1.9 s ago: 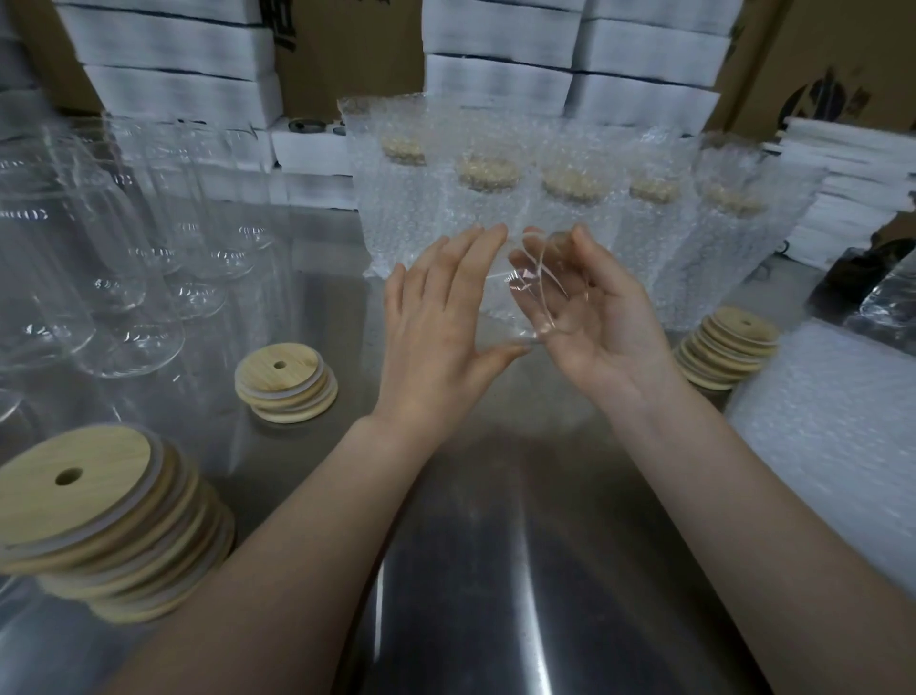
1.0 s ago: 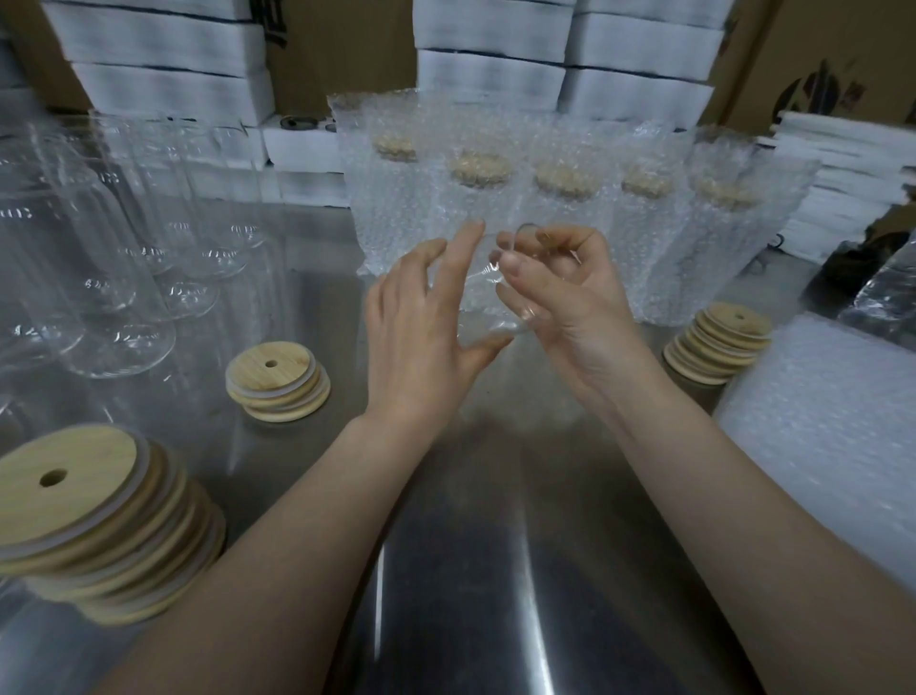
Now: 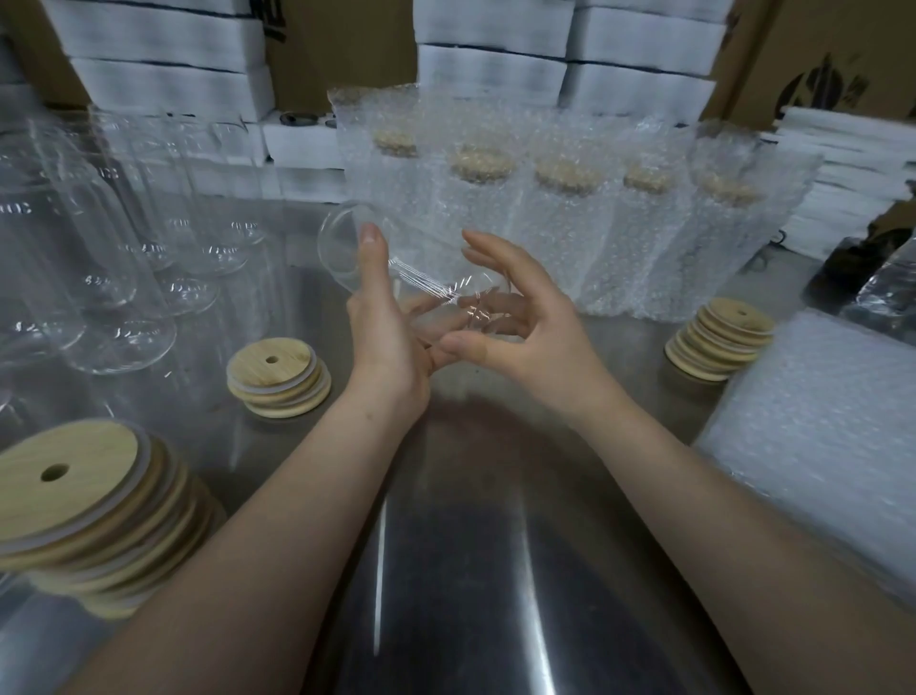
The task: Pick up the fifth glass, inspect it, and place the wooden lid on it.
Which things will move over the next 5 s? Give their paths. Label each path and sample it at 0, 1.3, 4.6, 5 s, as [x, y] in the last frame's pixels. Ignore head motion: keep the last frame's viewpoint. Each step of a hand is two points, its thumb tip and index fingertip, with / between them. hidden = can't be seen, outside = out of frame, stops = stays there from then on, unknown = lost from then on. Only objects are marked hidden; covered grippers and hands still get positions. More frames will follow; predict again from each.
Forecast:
clear drinking glass: [415, 272] [422, 293] [402, 264] [392, 275]
round wooden lid: [272, 361] [272, 361] [534, 284] [543, 294]
left hand: [376, 225]/[408, 264] [361, 245]/[449, 277] [449, 281]/[350, 229] [446, 281]/[332, 227]
right hand: [440, 344]/[468, 232] [440, 352]/[453, 241] [554, 262]/[498, 267] [497, 286]/[526, 270]

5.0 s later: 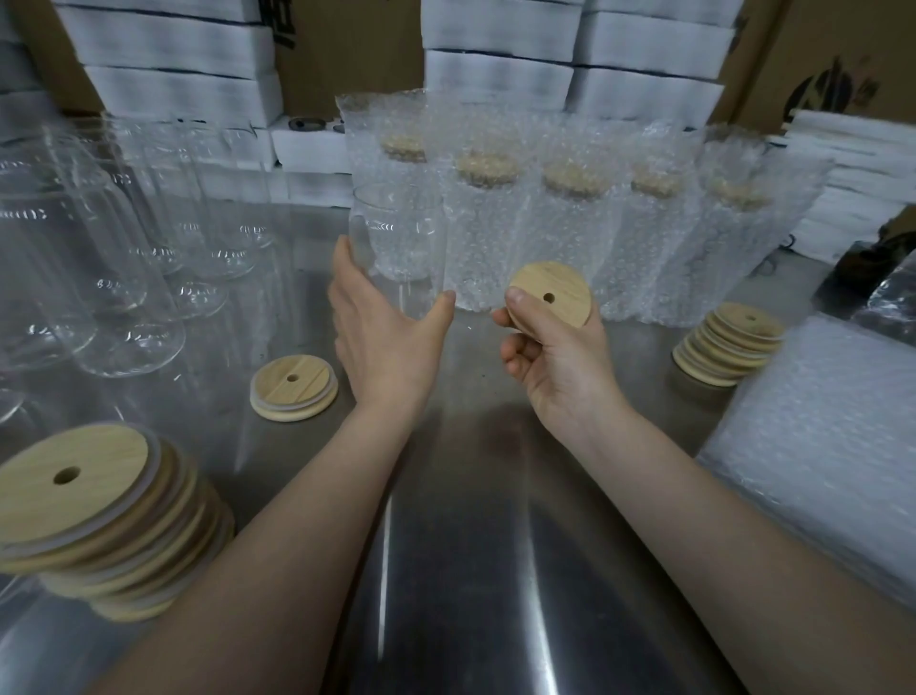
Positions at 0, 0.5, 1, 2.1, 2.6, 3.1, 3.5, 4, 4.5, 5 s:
round wooden lid: [550, 298] [549, 307] [549, 311] [543, 296] [545, 303] [539, 288] [521, 293] [526, 284] [539, 271] [557, 292]
left hand: [452, 285]/[340, 232] [467, 291]/[407, 186] [541, 344]/[550, 264] [551, 305]/[528, 295] [539, 328]/[535, 269] [531, 298]/[549, 274] [482, 269]/[491, 255] [483, 269]/[494, 246] [422, 266]/[358, 188] [456, 277]/[345, 228]
right hand: [504, 291]/[532, 275] [549, 269]/[526, 288] [559, 284]/[509, 288] [570, 278]/[525, 266] [564, 278]/[514, 262] [561, 264]/[486, 295] [495, 277]/[507, 265] [544, 266]/[519, 251] [509, 290]/[546, 232] [541, 258]/[559, 260]

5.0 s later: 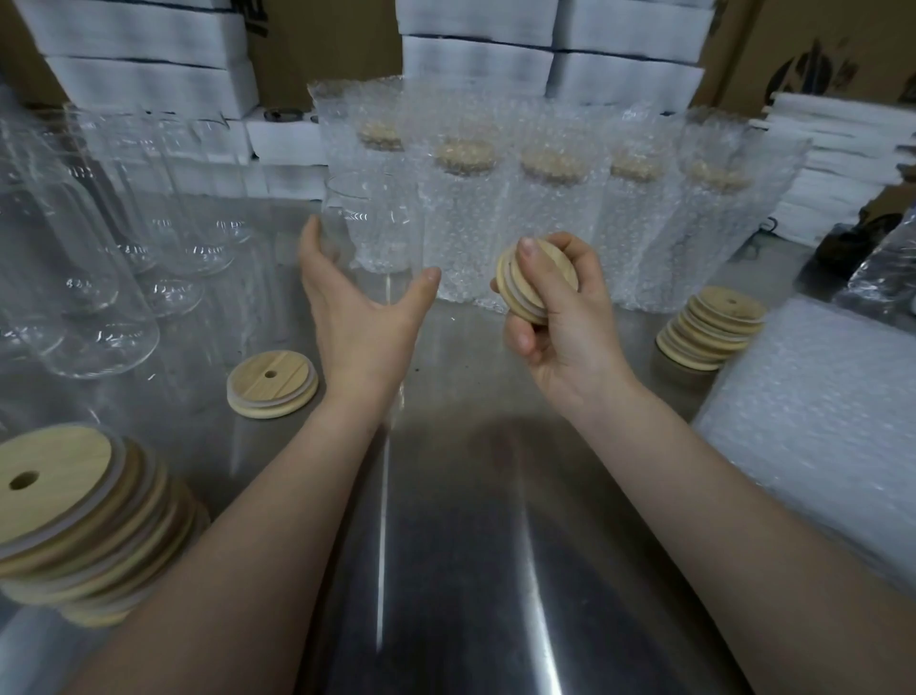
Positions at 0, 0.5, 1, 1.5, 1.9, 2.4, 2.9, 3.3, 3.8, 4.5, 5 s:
clear drinking glass: [374, 272] [392, 260] [462, 273] [460, 276] [457, 275] [456, 275] [455, 274] [452, 273] [407, 258] [387, 267] [385, 272]
round wooden lid: [537, 279] [549, 283] [561, 246] [535, 239] [528, 240] [521, 240] [520, 239] [507, 222] [413, 187] [383, 181] [382, 182]
bubble wrap bag: [824, 411] [824, 411] [824, 411] [824, 411] [824, 411] [824, 411] [824, 411] [824, 411] [824, 411] [813, 397] [796, 394]
left hand: [435, 267]/[320, 220] [439, 288]/[338, 215] [464, 332]/[446, 216] [466, 335]/[451, 216] [467, 335]/[450, 220] [462, 335]/[446, 221] [462, 331]/[446, 219] [477, 319]/[419, 208] [456, 285]/[351, 218] [443, 264]/[319, 199] [479, 286]/[489, 212]
right hand: [520, 245]/[538, 246] [564, 259]/[537, 254] [580, 220]/[577, 179] [526, 254]/[532, 189] [525, 259]/[527, 189] [518, 260]/[517, 190] [519, 258]/[519, 188] [566, 247]/[559, 206] [744, 304]/[777, 278] [782, 315]/[801, 278] [785, 312]/[808, 275]

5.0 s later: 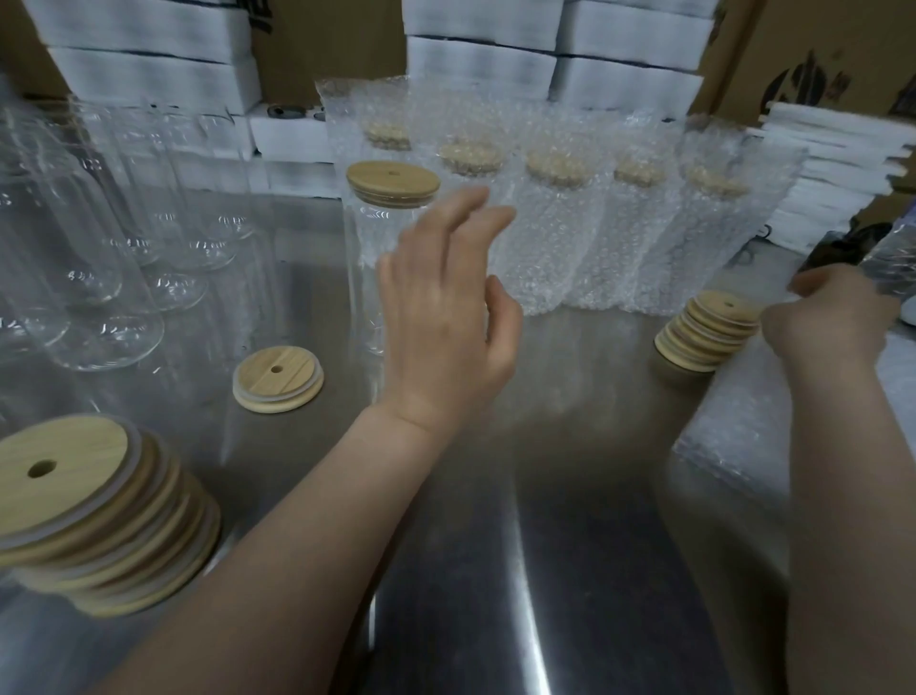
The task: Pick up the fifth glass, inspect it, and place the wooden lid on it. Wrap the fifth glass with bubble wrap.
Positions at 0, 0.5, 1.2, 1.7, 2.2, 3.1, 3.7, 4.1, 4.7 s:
clear drinking glass: [391, 268] [391, 268] [391, 268] [391, 268] [391, 268] [391, 268] [391, 268] [391, 268] [389, 210]
round wooden lid: [392, 181] [392, 181] [392, 181] [392, 181] [392, 181] [392, 181] [392, 181] [392, 181] [425, 112]
bubble wrap bag: [794, 394] [782, 381] [714, 349] [584, 340] [543, 358] [537, 335] [540, 322] [541, 344] [559, 326]
left hand: [488, 285]/[499, 213] [552, 351]/[570, 343] [556, 363]/[572, 353] [553, 361]/[512, 304] [530, 310]/[493, 319] [511, 333]/[491, 304] [483, 340]/[500, 341] [480, 338]/[503, 348] [474, 348]/[496, 362]
right hand: [781, 317]/[803, 281] [793, 292]/[808, 256] [779, 253]/[786, 208] [659, 238]/[668, 207] [491, 322]/[503, 276] [547, 299]/[517, 281] [586, 259]/[562, 228] [402, 239]/[440, 146] [357, 200]/[459, 104]

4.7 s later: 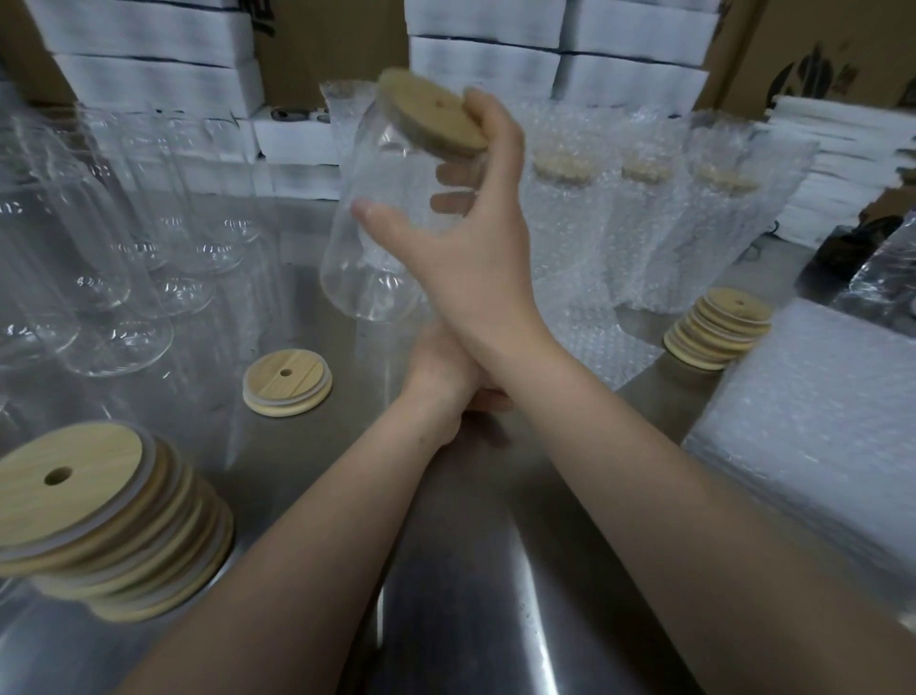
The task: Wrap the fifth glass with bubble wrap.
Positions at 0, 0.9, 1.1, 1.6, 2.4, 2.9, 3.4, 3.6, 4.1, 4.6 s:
clear drinking glass: [398, 212] [568, 216] [568, 218] [581, 222] [584, 225] [529, 242] [564, 224] [556, 227] [530, 249] [511, 277]
round wooden lid: [432, 113] [653, 118] [653, 121] [644, 126] [672, 148] [572, 164] [637, 132] [618, 134] [564, 166] [534, 197]
bubble wrap bag: [572, 327] [544, 340] [546, 342] [540, 336] [523, 301] [498, 285] [513, 278] [506, 276] [497, 286] [497, 298]
left hand: [483, 348]/[506, 363] [487, 283]/[507, 320] [496, 310]/[505, 320] [452, 256]/[465, 293] [539, 326]/[494, 223] [544, 291]/[448, 196] [533, 343]/[469, 241] [533, 325]/[476, 243] [546, 308]/[474, 277] [534, 311]/[476, 270]
right hand: [365, 203]/[467, 104] [579, 169]/[669, 111] [563, 184]/[663, 122] [552, 200]/[676, 112] [585, 183]/[682, 147] [499, 232]/[582, 163] [550, 198]/[676, 121] [538, 201]/[665, 115] [503, 231]/[584, 149] [497, 238]/[540, 188]

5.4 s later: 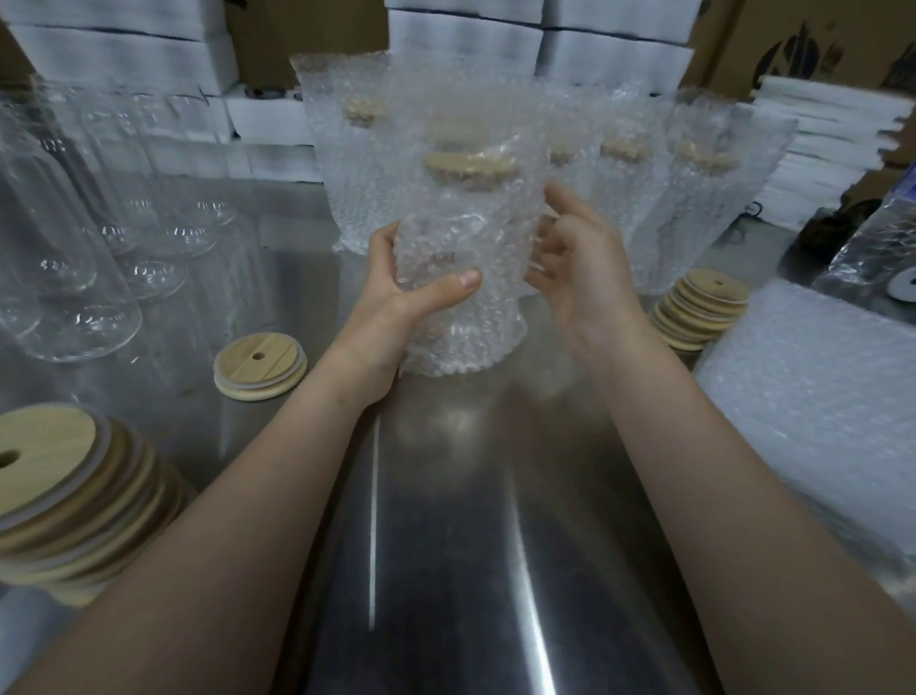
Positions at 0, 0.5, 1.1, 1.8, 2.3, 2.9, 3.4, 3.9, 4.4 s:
clear drinking glass: [464, 258] [458, 256] [465, 272] [472, 279] [475, 279] [476, 279] [466, 272] [435, 251] [351, 215]
round wooden lid: [469, 166] [460, 163] [473, 183] [485, 190] [489, 192] [489, 186] [474, 181] [424, 162] [341, 133]
bubble wrap bag: [464, 244] [458, 237] [465, 246] [472, 247] [474, 250] [475, 264] [465, 269] [435, 248] [350, 208]
left hand: [476, 286]/[430, 230] [447, 258]/[442, 227] [428, 207]/[438, 196] [411, 204]/[405, 141] [444, 173]/[427, 151] [412, 203]/[430, 173] [412, 221]/[424, 184] [483, 246]/[355, 166] [380, 176]/[280, 125]
right hand: [535, 233]/[530, 180] [517, 214]/[512, 200] [534, 204]/[523, 165] [546, 181]/[556, 179] [549, 176]/[545, 147] [554, 198]/[545, 172] [547, 211]/[530, 190] [455, 217]/[481, 167] [375, 205]/[394, 141]

